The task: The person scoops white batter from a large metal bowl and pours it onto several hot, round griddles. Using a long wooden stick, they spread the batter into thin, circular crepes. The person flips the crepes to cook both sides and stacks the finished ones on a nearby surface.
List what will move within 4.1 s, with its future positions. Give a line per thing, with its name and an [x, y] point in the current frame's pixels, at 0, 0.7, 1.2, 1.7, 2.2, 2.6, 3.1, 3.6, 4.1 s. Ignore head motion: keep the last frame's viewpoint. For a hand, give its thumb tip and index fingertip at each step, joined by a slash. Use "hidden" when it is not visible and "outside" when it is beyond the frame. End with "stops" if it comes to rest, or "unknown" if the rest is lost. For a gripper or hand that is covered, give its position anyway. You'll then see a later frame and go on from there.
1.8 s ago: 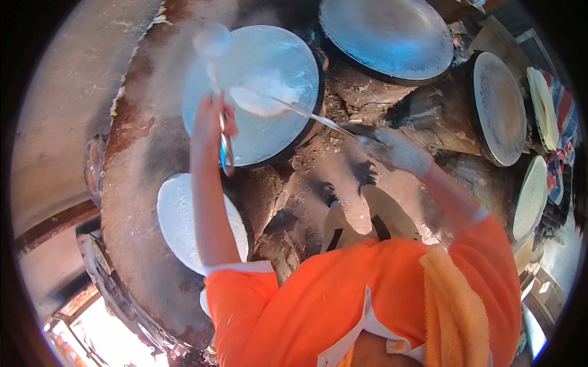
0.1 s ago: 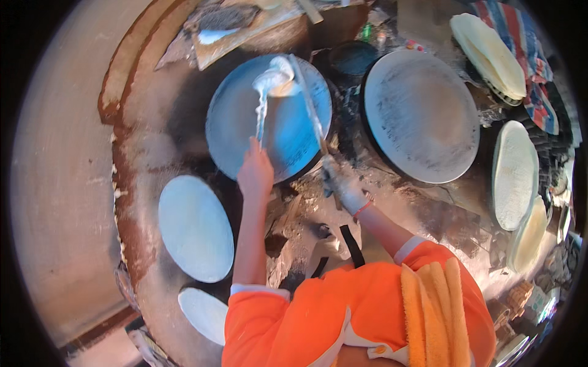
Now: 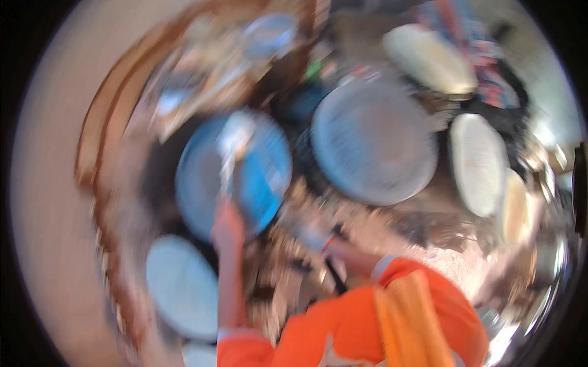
metal ladle: [227, 172] [153, 214] [173, 280] [172, 250] [181, 192] [203, 264] [247, 285] [174, 326] [212, 357]
long spreader stick with wooden handle: [277, 188] [254, 170] [251, 170] [234, 155] [231, 194] [246, 201] [255, 220] [233, 260] [278, 225]
left hand: [231, 211]/[225, 201] [172, 236]/[162, 228] [192, 295]/[186, 283] [182, 258]/[185, 255] [197, 213]/[194, 210] [225, 292]/[210, 284] [272, 313]/[259, 305] [207, 341]/[194, 331] outside/[229, 357]
right hand: [283, 217]/[283, 223] [265, 199]/[268, 183] [274, 193]/[275, 180] [263, 175]/[265, 163] [261, 184]/[256, 185] [272, 189]/[264, 193] [296, 219]/[289, 221] [243, 274]/[246, 282] [290, 258]/[294, 258]

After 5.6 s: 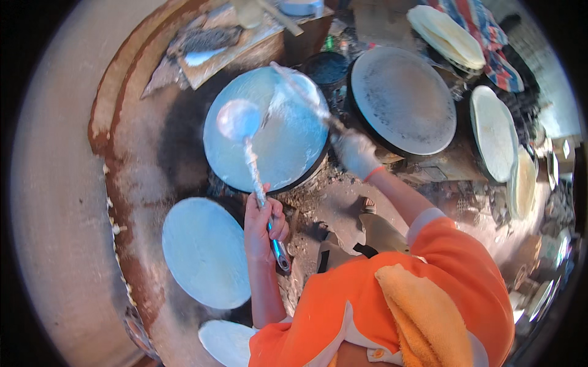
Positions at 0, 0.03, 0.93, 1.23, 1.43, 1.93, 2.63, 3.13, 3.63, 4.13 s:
metal ladle: [255, 179] [252, 177] [242, 172] [254, 202] [247, 202] [407, 98] [396, 78] [370, 79] [381, 100] [372, 116]
long spreader stick with wooden handle: [317, 108] [312, 118] [296, 146] [299, 158] [300, 154] [410, 125] [422, 115] [419, 97] [409, 91] [402, 86]
left hand: [264, 199]/[268, 186] [262, 199]/[266, 186] [248, 181]/[248, 181] [265, 212]/[266, 211] [237, 217]/[251, 204] [396, 119]/[407, 116] [389, 99]/[385, 86] [367, 96]/[371, 94] [376, 117]/[385, 114] [377, 132]/[376, 129]
right hand: [329, 142]/[325, 123] [329, 149]/[324, 128] [328, 184]/[325, 177] [314, 193]/[312, 185] [318, 177]/[317, 176] [401, 151]/[396, 155] [428, 147]/[426, 139] [423, 130]/[421, 132] [420, 121]/[417, 115] [422, 118]/[417, 119]

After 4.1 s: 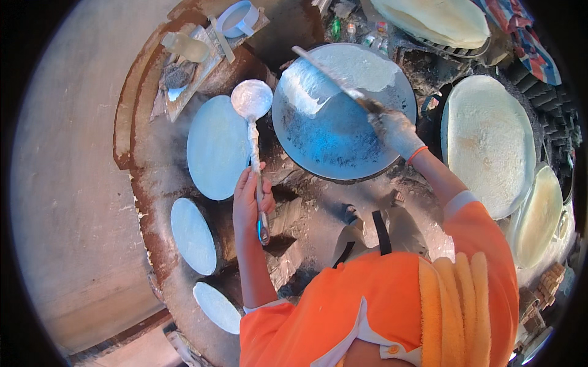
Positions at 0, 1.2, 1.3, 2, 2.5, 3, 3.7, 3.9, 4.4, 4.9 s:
metal ladle: [254, 154] [240, 187] [229, 172] [263, 231] [283, 211] [311, 201] [338, 174] [333, 160] [286, 162] [272, 215]
long spreader stick with wooden handle: [347, 90] [329, 165] [305, 158] [383, 176] [389, 165] [405, 158] [407, 112] [399, 115] [399, 124] [399, 120]
left hand: [252, 172]/[264, 164] [250, 233]/[255, 217] [237, 210]/[244, 192] [269, 253]/[271, 240] [283, 232]/[291, 222] [311, 220]/[319, 209] [332, 193]/[342, 185] [324, 184]/[334, 178] [280, 182]/[294, 173] [271, 232]/[283, 220]
right hand: [373, 129]/[373, 127] [358, 210]/[353, 201] [329, 204]/[327, 201] [375, 211]/[367, 215] [392, 206]/[392, 214] [417, 199]/[414, 209] [415, 151]/[420, 147] [405, 156]/[413, 138] [405, 168]/[407, 157] [398, 155]/[397, 137]

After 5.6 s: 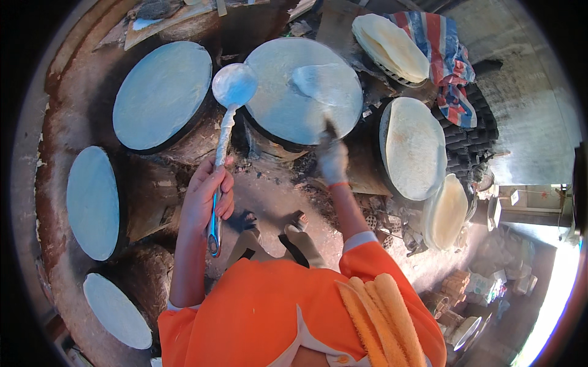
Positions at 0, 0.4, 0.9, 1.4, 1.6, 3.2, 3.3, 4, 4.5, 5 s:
metal ladle: [221, 151] [235, 148] [270, 88] [254, 129] [266, 110] [385, 163] [393, 167] [325, 134] [327, 115] [322, 107]
long spreader stick with wooden handle: [326, 119] [323, 119] [317, 148] [286, 136] [336, 127] [376, 174] [386, 170] [338, 138] [359, 152] [342, 147]
large round crepe: [414, 149] [414, 149] [414, 149] [414, 149] [414, 149] [461, 195] [449, 207] stops
left hand: [219, 165]/[232, 159] [234, 164]/[244, 158] [272, 95]/[269, 102] [259, 137]/[257, 143] [256, 120]/[276, 118] [384, 190]/[376, 176] [394, 190]/[387, 177] [338, 144]/[327, 147] [331, 137]/[326, 129] [327, 110]/[329, 118]
right hand: [319, 139]/[321, 136] [316, 147]/[318, 137] [332, 175]/[333, 161] [299, 158]/[292, 165] [330, 144]/[329, 135] [474, 231]/[474, 226] [464, 242]/[460, 236] [341, 194]/[342, 170] [372, 203]/[377, 185] [362, 197]/[360, 185]

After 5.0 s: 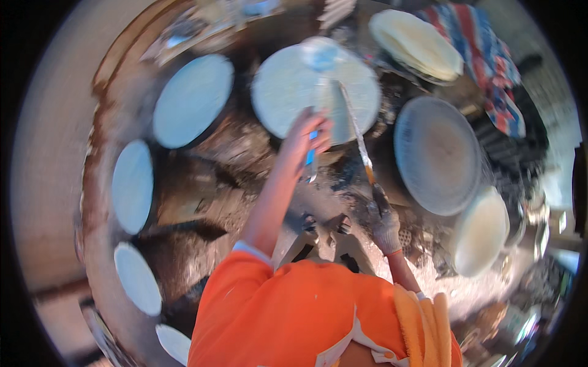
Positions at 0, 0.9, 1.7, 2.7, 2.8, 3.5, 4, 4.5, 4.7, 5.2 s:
metal ladle: [318, 106] [211, 347] [275, 362] outside outside outside outside outside [235, 328] [444, 197]
long spreader stick with wooden handle: [362, 151] [170, 303] [211, 354] outside outside outside [227, 362] [233, 310] [320, 256] [442, 210]
left hand: [323, 109]/[326, 117] [223, 350]/[221, 346] [289, 361]/[287, 362] outside outside outside outside outside [238, 344]/[244, 340] [434, 201]/[432, 210]
right hand: [379, 207]/[379, 194] [203, 311]/[189, 298] [223, 350]/[219, 351] outside outside outside [237, 359]/[233, 354] [259, 316]/[249, 306] [326, 274]/[323, 262] [424, 232]/[412, 232]

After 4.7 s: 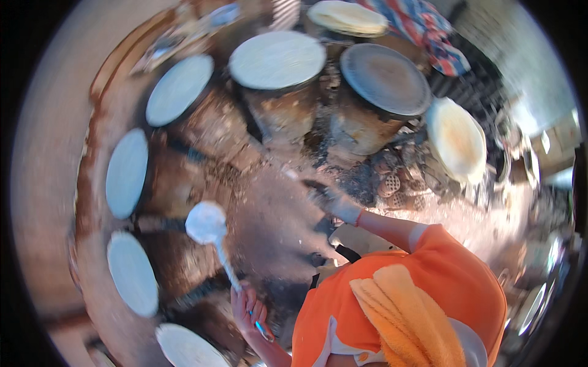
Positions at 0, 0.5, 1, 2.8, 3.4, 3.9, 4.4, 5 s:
metal ladle: [230, 272] [382, 91] [394, 77] hidden outside [358, 45] [313, 97] [275, 30]
long spreader stick with wooden handle: [299, 178] [398, 123] [402, 111] [383, 85] [396, 86] [366, 84] [375, 90] [340, 87]
left hand: [238, 296]/[243, 288] [373, 94]/[377, 104] [380, 82]/[382, 78] unknown
right hand: [310, 195]/[304, 185] [390, 144]/[381, 150] [390, 127]/[397, 126] [387, 104]/[389, 100] [391, 103]/[394, 99] [376, 104]/[377, 102] [376, 111]/[377, 107] [323, 95]/[316, 100]

